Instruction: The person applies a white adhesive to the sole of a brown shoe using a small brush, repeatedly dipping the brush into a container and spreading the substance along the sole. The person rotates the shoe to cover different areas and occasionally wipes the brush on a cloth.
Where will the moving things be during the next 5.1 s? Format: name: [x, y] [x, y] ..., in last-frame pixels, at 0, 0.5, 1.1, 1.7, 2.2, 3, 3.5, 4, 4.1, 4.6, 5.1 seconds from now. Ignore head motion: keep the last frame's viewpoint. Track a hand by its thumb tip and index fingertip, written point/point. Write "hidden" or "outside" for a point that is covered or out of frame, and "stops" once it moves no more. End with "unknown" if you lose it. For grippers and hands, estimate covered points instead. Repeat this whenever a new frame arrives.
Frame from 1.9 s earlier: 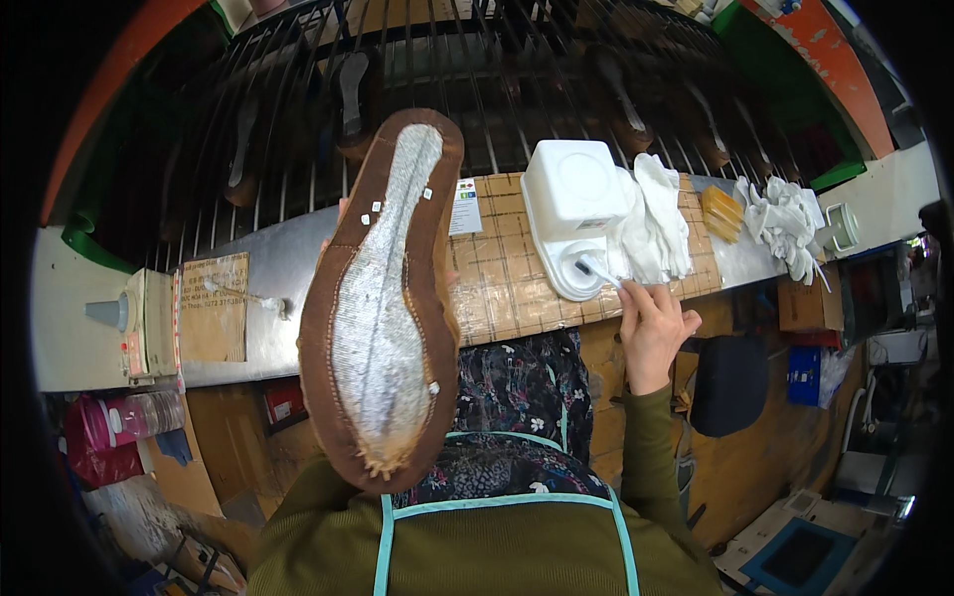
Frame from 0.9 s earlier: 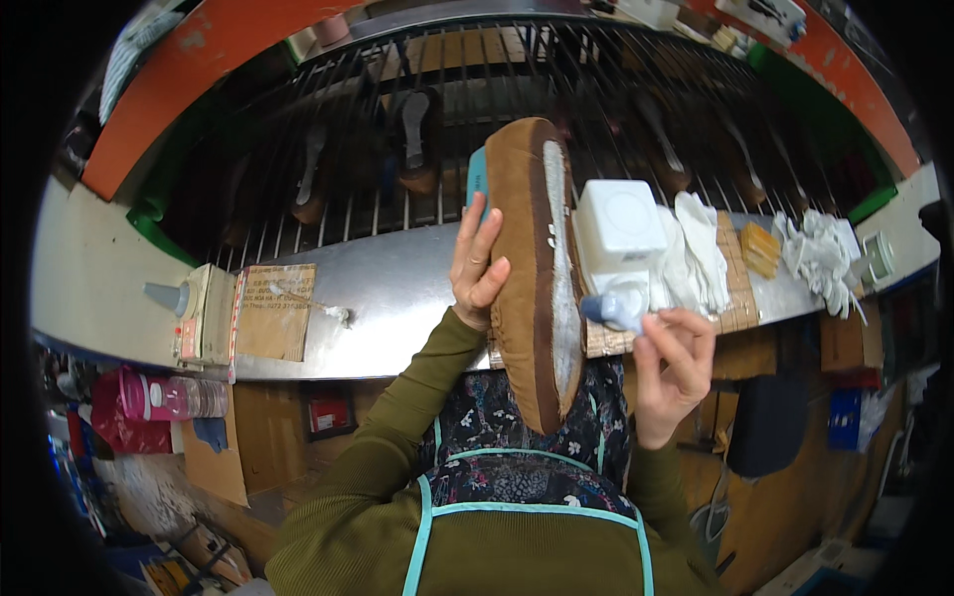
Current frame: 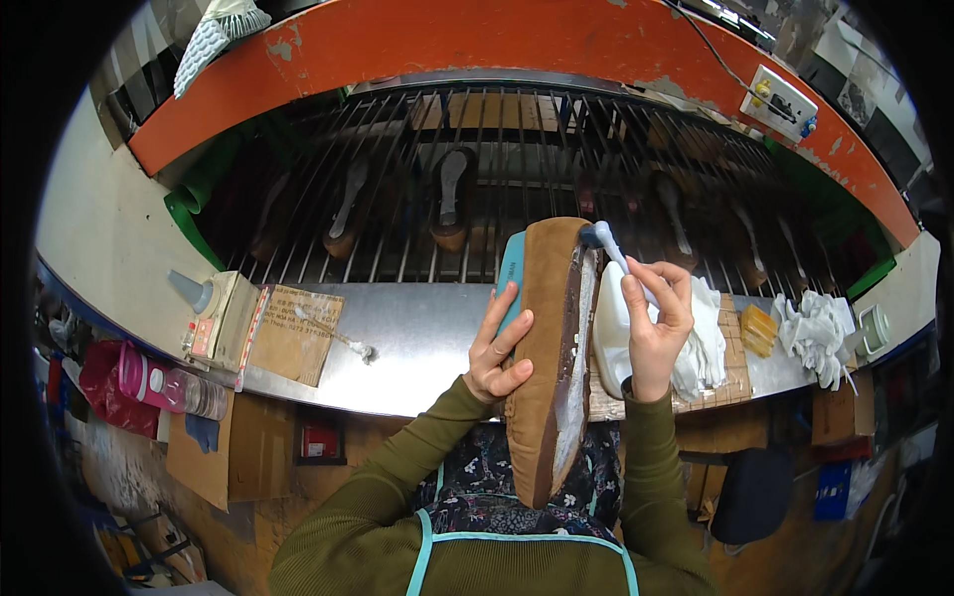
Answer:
brown shoe on a teal last: [550, 355] [546, 346] [554, 344] [555, 345] [558, 345] [548, 337] [542, 330] [547, 315] [551, 312] [560, 299] [560, 336]
small white-handled brush: [617, 256] [602, 350] [608, 329] [603, 383] [606, 363] [598, 398] [596, 345] [608, 380] [615, 377] [625, 339] [584, 292]
left hand: [537, 364]/[533, 347] [536, 343]/[531, 329] [543, 334]/[536, 324] [553, 333]/[541, 315] [559, 328]/[537, 291] [551, 327]/[531, 284] [543, 319]/[526, 277] [544, 303]/[525, 249] [546, 298]/[526, 241] [561, 327]/[541, 247] [544, 443]/[581, 350]
right hand: [623, 283]/[626, 263] [605, 356]/[605, 339] [619, 345]/[619, 327] [606, 391]/[609, 372] [619, 376]/[618, 359] [604, 411]/[605, 395] [609, 360]/[610, 342] [614, 392]/[616, 372] [619, 389]/[621, 370] [620, 357]/[624, 335] [583, 310]/[581, 284]

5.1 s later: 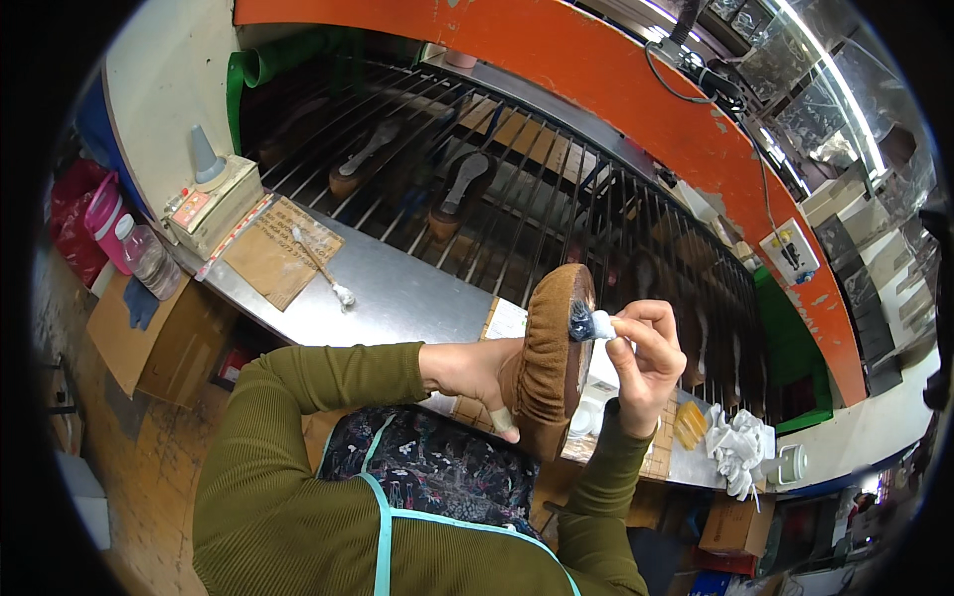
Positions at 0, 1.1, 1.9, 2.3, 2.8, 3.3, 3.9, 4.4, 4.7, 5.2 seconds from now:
brown shoe on a teal last: [555, 358] [477, 351] [542, 373] [531, 377] [535, 373] [536, 381] [531, 384] [511, 366] [506, 361] [509, 357]
small white-handled brush: [607, 326] [594, 444] [580, 395] [592, 342] [606, 339] [596, 373] [569, 412] [545, 434] [537, 415] [551, 379]
left hand: [510, 444]/[561, 378] [447, 277]/[520, 304] [532, 378]/[541, 343] [520, 395]/[530, 345] [531, 380]/[543, 338] [547, 359]/[553, 344] [531, 352]/[541, 349] [504, 343]/[513, 328] [501, 346]/[504, 322] [507, 342]/[510, 318]
right hand: [599, 340]/[607, 320] [602, 450]/[600, 453] [581, 410]/[595, 398] [597, 364]/[606, 353] [609, 354]/[618, 342] [599, 383]/[607, 370] [580, 418]/[588, 405] [548, 448]/[552, 437] [541, 432]/[549, 422] [558, 395]/[565, 384]

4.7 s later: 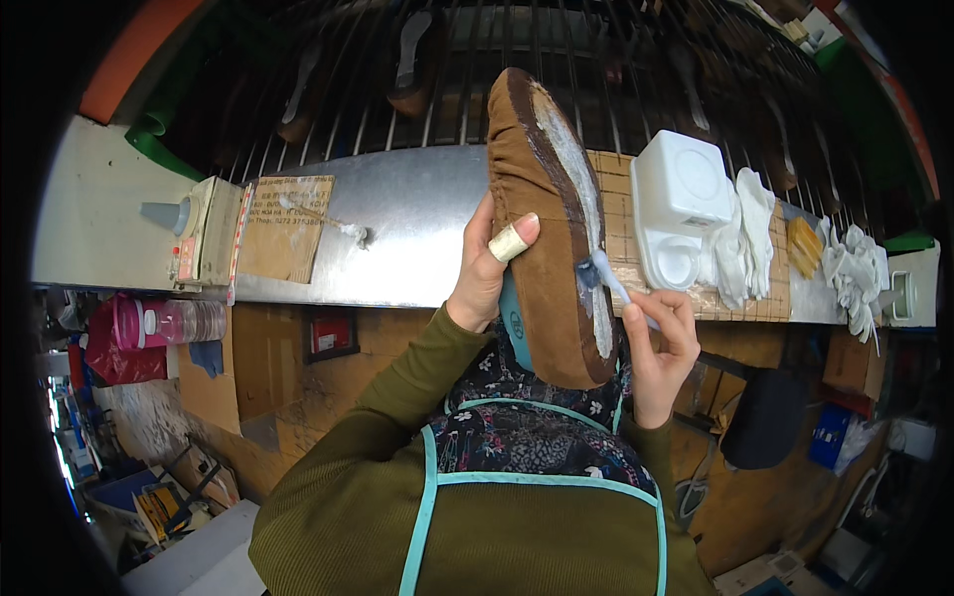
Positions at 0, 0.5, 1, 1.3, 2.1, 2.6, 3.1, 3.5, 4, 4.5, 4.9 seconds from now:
brown shoe on a teal last: [550, 231] [552, 225] [555, 209] [560, 209] [565, 221] [570, 255] [528, 330] [544, 377] [549, 350] [571, 187] [585, 201]
small white-handled brush: [616, 286] [620, 236] [632, 293] [643, 312] [653, 306] [662, 298] [556, 323] [549, 350] [724, 288] [699, 283] [704, 282]
left hand: [531, 218]/[534, 178] [535, 211]/[539, 170] [544, 173]/[550, 147] [554, 157]/[560, 141] [558, 146]/[581, 154] [568, 162]/[606, 188] [565, 380]/[602, 355] [541, 343]/[595, 393] [551, 277]/[606, 310] [504, 128]/[570, 134] [526, 141]/[585, 153]
right hand: [626, 308]/[633, 293] [635, 254]/[640, 238] [640, 304]/[643, 289] [653, 321]/[657, 305] [662, 313]/[666, 297] [672, 299]/[676, 278] [568, 308]/[552, 283] [567, 330]/[547, 307] [711, 289]/[701, 273] [713, 292]/[717, 289] [711, 294]/[707, 294]

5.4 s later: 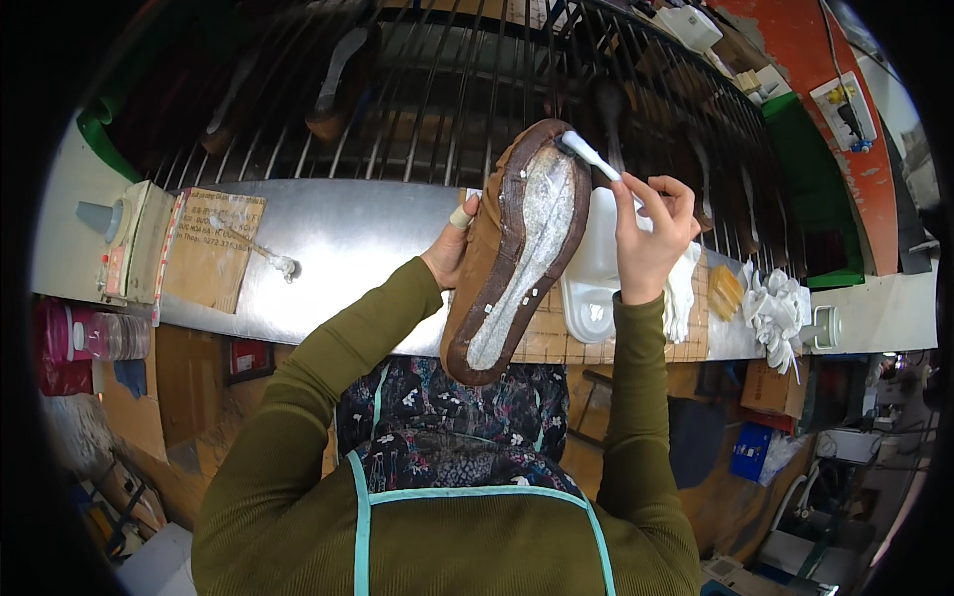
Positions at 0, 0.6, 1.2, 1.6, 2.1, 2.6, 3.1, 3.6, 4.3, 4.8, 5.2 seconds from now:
brown shoe on a teal last: [519, 250] [514, 253] [508, 255] [509, 247] [487, 240] [453, 140] [453, 106] [444, 85] stops
brown shoe on a teal last: [608, 122] [608, 122] [608, 122] [608, 122] [608, 122] [608, 122] [608, 122] [608, 122] [604, 135] [471, 332] [430, 329]
small white-handled brush: [602, 165] [602, 170] [510, 382] [553, 288] [620, 339] [615, 351] stops
left hand: [472, 190]/[524, 205] [473, 179]/[524, 193] [471, 173]/[524, 189] [470, 171]/[521, 182] [434, 178]/[497, 187] [431, 140]/[464, 146] [424, 114]/[439, 112] [496, 266]/[546, 290] [515, 297]/[550, 309] [418, 388]/[469, 303] [376, 427]/[366, 228]
right hand: [613, 191]/[625, 181] [618, 194]/[625, 189] [523, 396]/[532, 384] [563, 310]/[575, 303] [625, 352]/[632, 349] [471, 359]/[475, 333] [462, 364]/[465, 335] [646, 224]/[634, 221] [587, 120]/[581, 123] [541, 441]/[546, 306] [596, 339]/[611, 331]

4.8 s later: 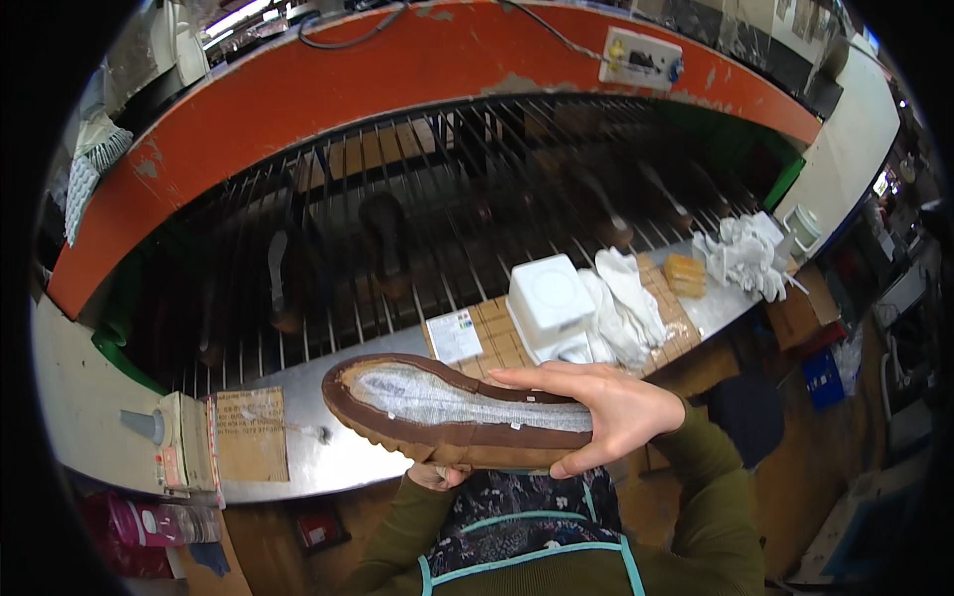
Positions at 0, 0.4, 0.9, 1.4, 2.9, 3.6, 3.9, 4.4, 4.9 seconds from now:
brown shoe on a teal last: [462, 413] [432, 421] [408, 414] [452, 384] [498, 393] [475, 372] [468, 364] [467, 363] [461, 368]
small white-handled brush: [616, 382] [618, 384] [600, 365] [607, 380] [536, 296] [540, 366] [540, 385] [554, 391] [559, 432]
left hand: [450, 473]/[471, 402] [417, 501]/[362, 371] [362, 382]/[357, 335] [439, 407]/[410, 382] [501, 412]/[494, 417] [474, 375]/[464, 370] [470, 364]/[460, 364] [474, 359]/[456, 353] [469, 360]/[446, 333]
right hand: [552, 469]/[499, 369] [591, 380]/[600, 367] [607, 368]/[606, 362] [612, 379]/[608, 387] [550, 308]/[546, 292] [552, 373]/[547, 357] [553, 389]/[549, 373] [560, 393]/[560, 377] [565, 443]/[559, 428]

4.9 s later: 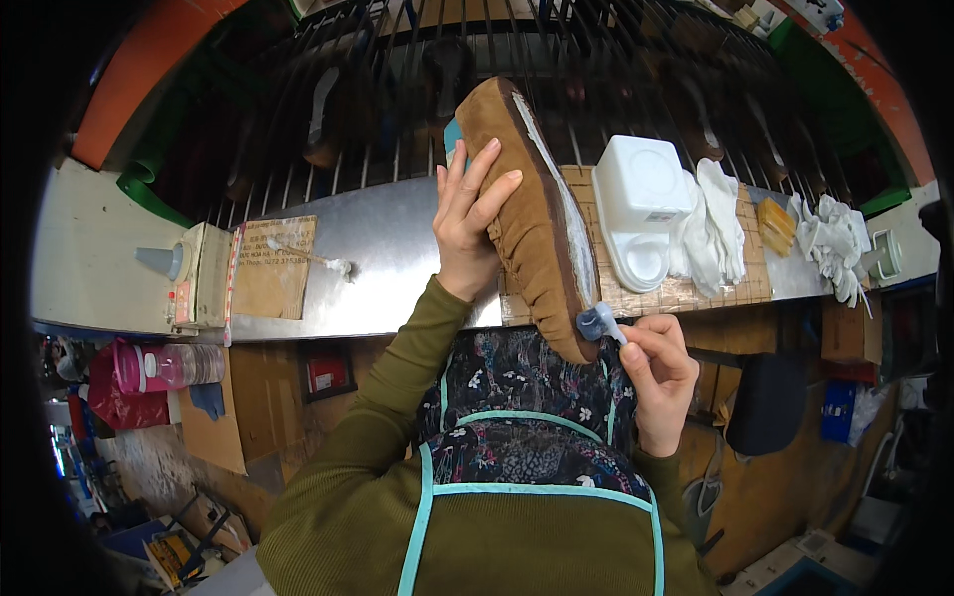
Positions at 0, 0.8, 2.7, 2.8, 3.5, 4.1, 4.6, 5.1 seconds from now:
brown shoe on a teal last: [529, 221] [529, 218] [584, 300] [582, 300] [503, 251] [507, 245] [560, 237] [549, 255]
small white-handled brush: [616, 332] [602, 248] [605, 230] [602, 210] [673, 273] [672, 285] [615, 269] [595, 172]
left hand: [538, 218]/[522, 176] [533, 214]/[526, 176] [564, 384]/[605, 314] [566, 378]/[607, 304] [384, 239]/[472, 184] [434, 196]/[515, 194] [534, 254]/[547, 199] [535, 294]/[535, 214]
right hand: [621, 348]/[620, 328] [616, 266]/[615, 246] [620, 229]/[611, 205] [619, 213]/[611, 188] [682, 279]/[683, 278] [681, 290]/[678, 297] [628, 283]/[638, 265] [613, 190]/[617, 177]

